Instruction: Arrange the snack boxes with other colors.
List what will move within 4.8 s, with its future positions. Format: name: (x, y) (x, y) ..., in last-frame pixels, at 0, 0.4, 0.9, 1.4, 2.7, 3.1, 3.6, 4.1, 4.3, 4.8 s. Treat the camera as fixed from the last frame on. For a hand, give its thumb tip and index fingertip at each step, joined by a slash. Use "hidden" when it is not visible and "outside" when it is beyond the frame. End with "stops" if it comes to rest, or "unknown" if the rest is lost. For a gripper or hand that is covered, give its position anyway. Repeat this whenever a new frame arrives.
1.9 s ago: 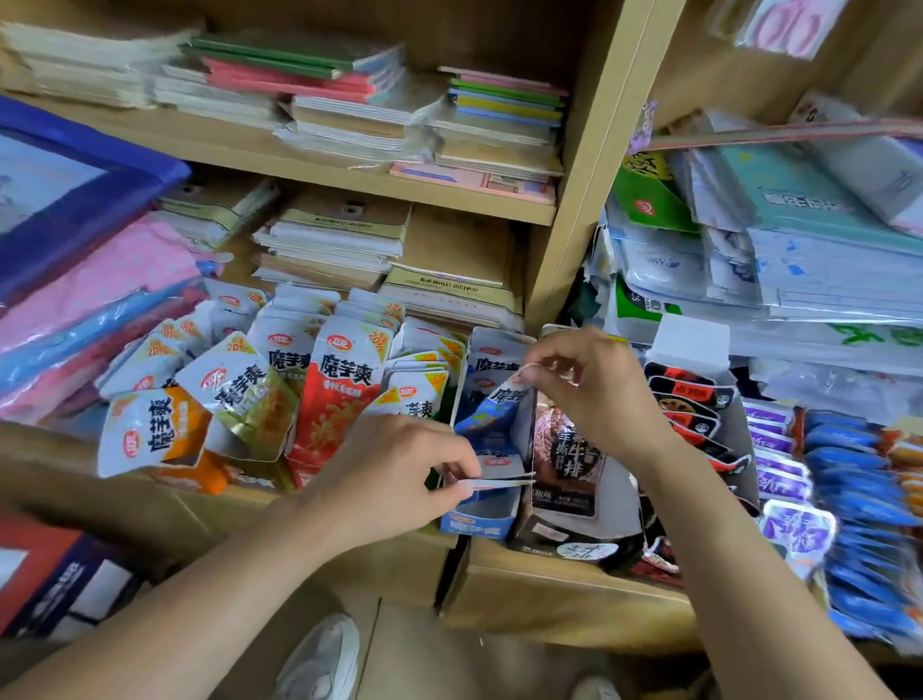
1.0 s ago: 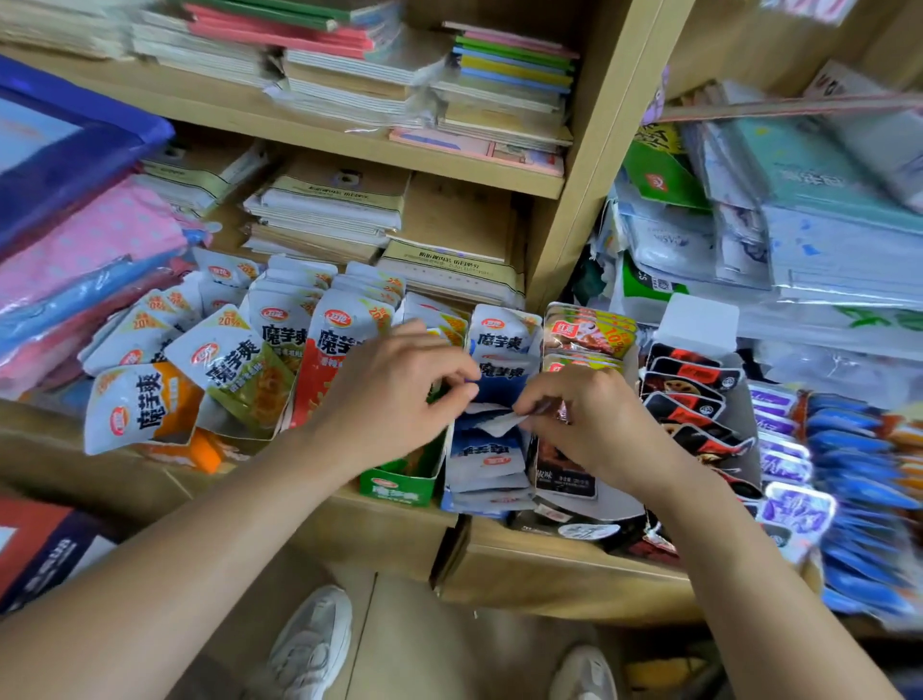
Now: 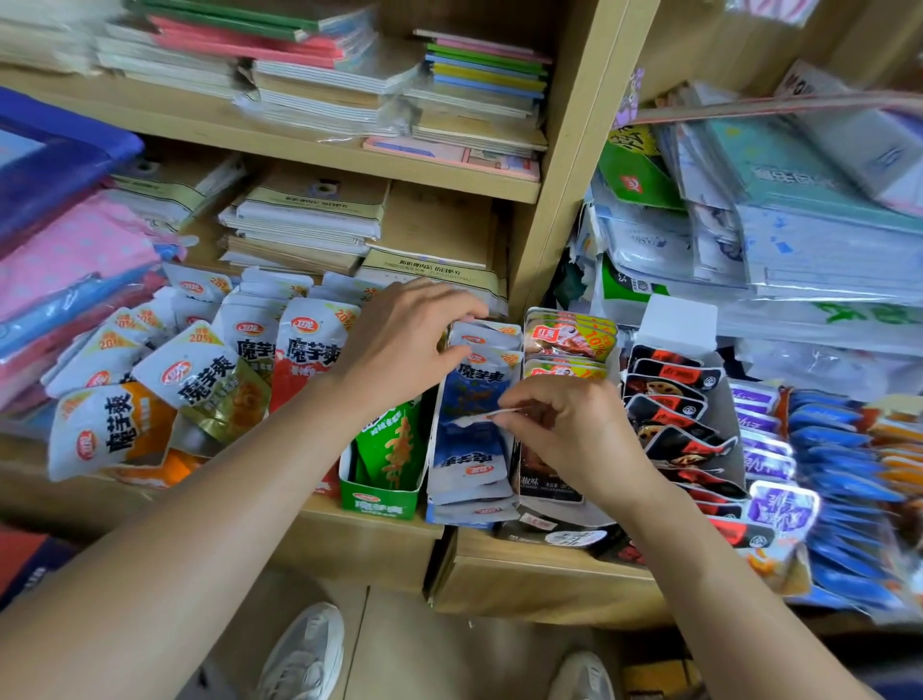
blue and white snack packet: (473, 423) (475, 393) (474, 392) (478, 396) hidden hidden hidden hidden hidden hidden
small bunch of blue snack packets: (469, 479) (469, 479) (469, 479) (469, 479) (469, 429) (471, 436) (469, 437) (466, 450) stops
left hand: (470, 347)/(480, 311) (478, 313)/(475, 314) (468, 325)/(474, 309) (477, 460)/(477, 423) (461, 379)/(457, 377) (467, 384)/(462, 364) (466, 386)/(462, 302) (457, 385)/(460, 355) (452, 448)/(450, 420) (449, 498)/(454, 455)
right hand: (499, 415)/(501, 405) (516, 354)/(519, 353) (510, 350)/(526, 324) (511, 349)/(510, 325) (525, 371)/(510, 349) (497, 383)/(514, 321) (488, 374)/(510, 299) (490, 390)/(483, 344) (458, 431)/(466, 390) (494, 386)/(481, 350)

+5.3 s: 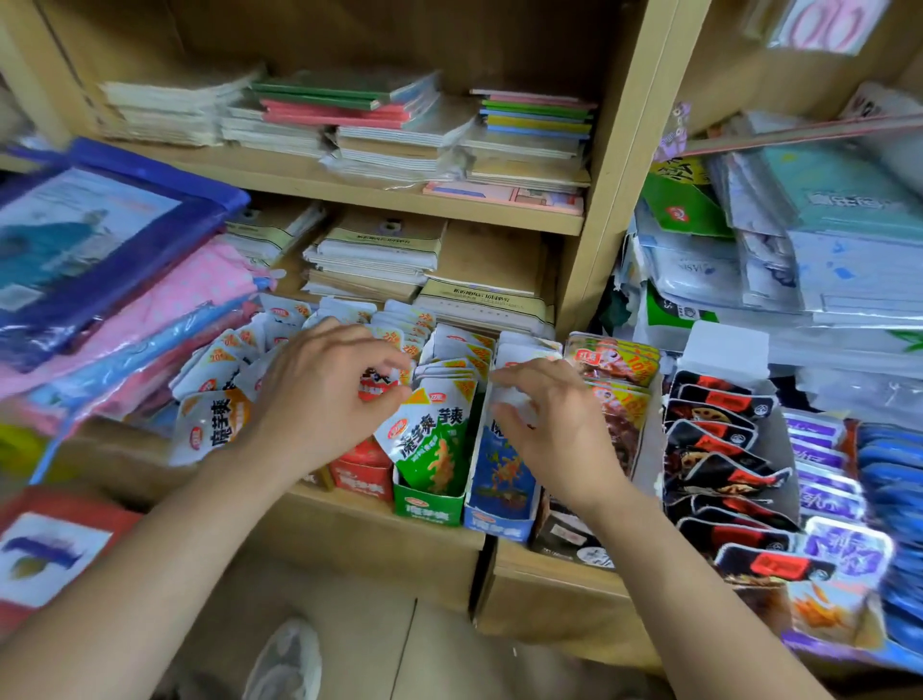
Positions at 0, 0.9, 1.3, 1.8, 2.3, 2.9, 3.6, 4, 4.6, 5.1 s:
green and white snack packet: (430, 437) (375, 453) (391, 472) (404, 471) (406, 457) (438, 416) (433, 439) stops
green and white snack packet: hidden (388, 391) (388, 391) (422, 414) (423, 390) hidden hidden hidden hidden hidden
red and white snack packet: (371, 404) (371, 404) (371, 404) (371, 404) (371, 404) (371, 404) (371, 404) (371, 404) (303, 343) (327, 411)
red and white snack packet: hidden hidden hidden hidden hidden hidden hidden hidden (370, 418) (376, 400)
left hand: (409, 384)/(408, 364) (410, 425)/(396, 407) (416, 452)/(417, 446) (410, 464)/(418, 456) (417, 429)/(420, 431) (450, 371)/(443, 357) (446, 373)/(448, 301) (350, 375)/(359, 314) (287, 341)/(263, 283) (303, 398)/(312, 377)
right hand: (498, 399)/(492, 376) (466, 419)/(466, 418) (489, 440)/(454, 420) (439, 389)/(434, 363) (464, 362)/(466, 373) (483, 382)/(476, 356) (462, 407)/(480, 336) (429, 433)/(434, 370) (404, 378)/(407, 367) (399, 379)/(409, 371)

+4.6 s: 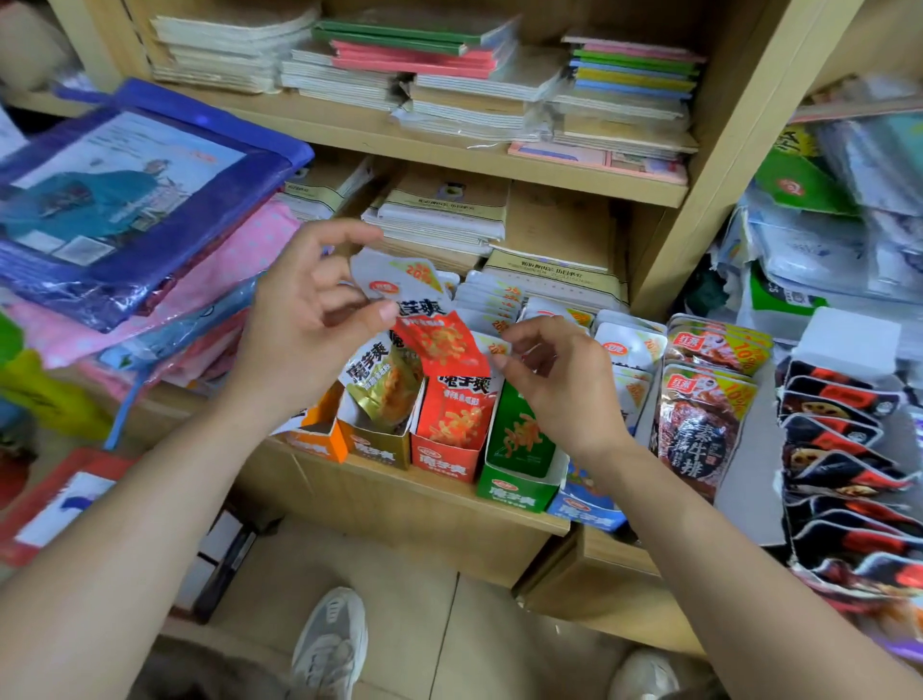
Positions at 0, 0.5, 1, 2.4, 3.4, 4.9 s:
red and white snack packet: (418, 315) (432, 389) (450, 411) (458, 410) (458, 409) (458, 392)
red and white snack packet: (461, 397) (469, 378) (468, 373) (472, 355) (475, 345) hidden
left hand: (393, 311)/(379, 245) (404, 374)/(416, 352) (446, 399)/(446, 356) (458, 381)/(471, 366) (455, 371)/(472, 365) (394, 325)/(407, 282)
right hand: (499, 356)/(503, 344) (494, 357)/(507, 349) (492, 363)/(492, 355) (503, 335)/(495, 340) (491, 331)/(494, 335) (540, 323)/(532, 299)

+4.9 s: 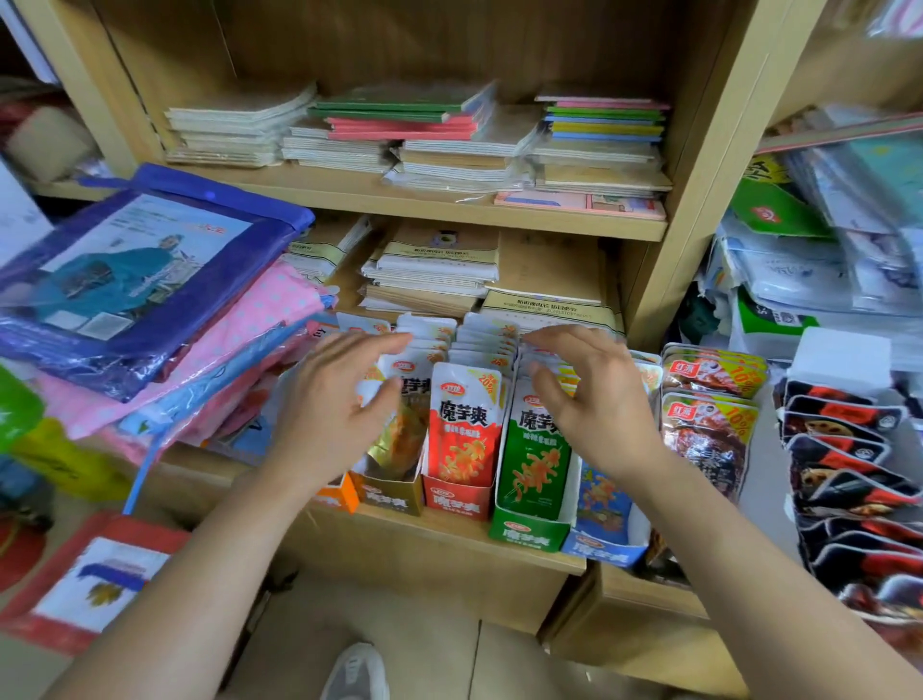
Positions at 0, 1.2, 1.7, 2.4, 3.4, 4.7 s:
olive-gold and white snack packet: (395, 430) (384, 394) (404, 394) (405, 417) (409, 407) (403, 402)
left hand: (396, 376)/(406, 334) (361, 345)/(366, 323) (394, 336)/(403, 330) (421, 408)/(427, 324) (421, 397)/(409, 325) (343, 352)/(342, 313)
right hand: (536, 363)/(526, 341) (410, 346)/(392, 320) (441, 343)/(429, 324) (438, 352)/(440, 321) (431, 354)/(432, 323) (414, 377)/(408, 350)

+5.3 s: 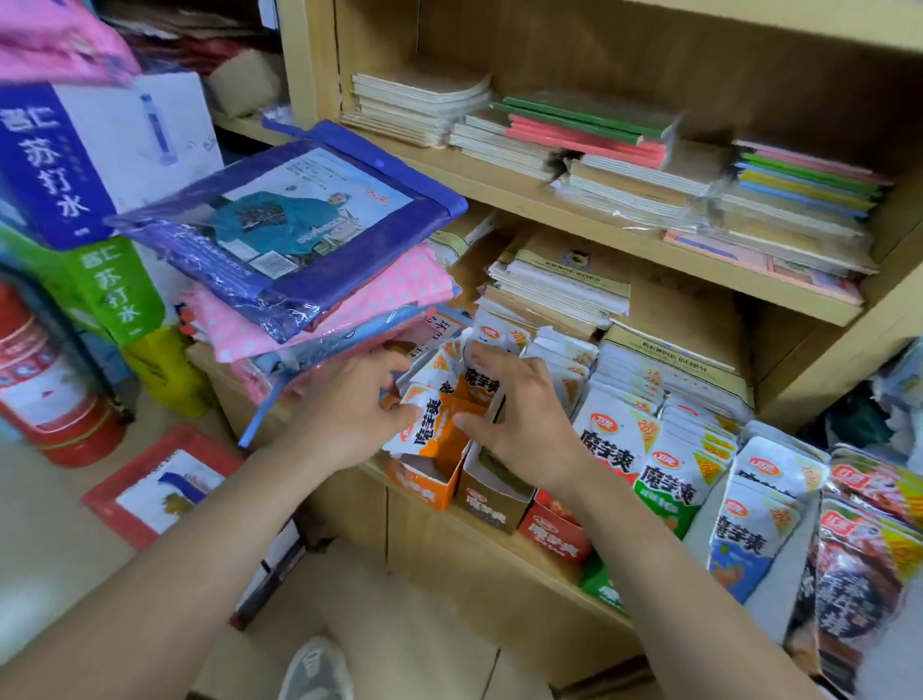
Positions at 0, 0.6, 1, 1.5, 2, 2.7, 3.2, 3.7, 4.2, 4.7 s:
orange and white snack packet: (433, 424) (431, 412) (439, 396) (420, 416) (458, 401) (469, 378) (467, 399) (470, 407) stops
left hand: (421, 407)/(419, 367) (438, 370)/(439, 366) (446, 342)/(438, 314) (404, 393)/(405, 385) (475, 372)/(483, 321) (463, 393)/(430, 382) (469, 390)/(433, 387) (454, 383)/(515, 296) (472, 371)/(501, 307) (490, 353)/(497, 300)
right hand: (457, 412)/(471, 343) (470, 381)/(472, 341) (498, 343)/(497, 356) (512, 359)/(499, 324) (493, 365)/(493, 350) (508, 341)/(501, 344) (523, 351)/(513, 328) (544, 378)/(565, 319) (549, 395)/(562, 329) (539, 395)/(543, 348)

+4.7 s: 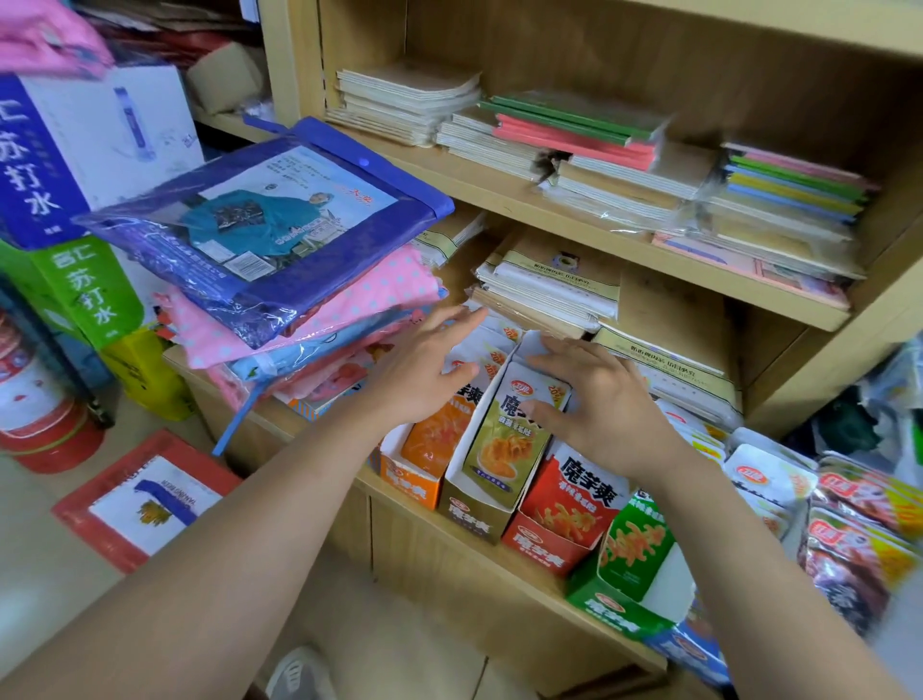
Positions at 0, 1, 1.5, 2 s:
left hand: (475, 358)/(482, 304) (508, 384)/(517, 325) (590, 494)/(626, 435) (602, 487)/(597, 430)
right hand: (524, 403)/(530, 353) (544, 459)/(551, 369) (658, 466)/(672, 429) (735, 647)/(770, 547)

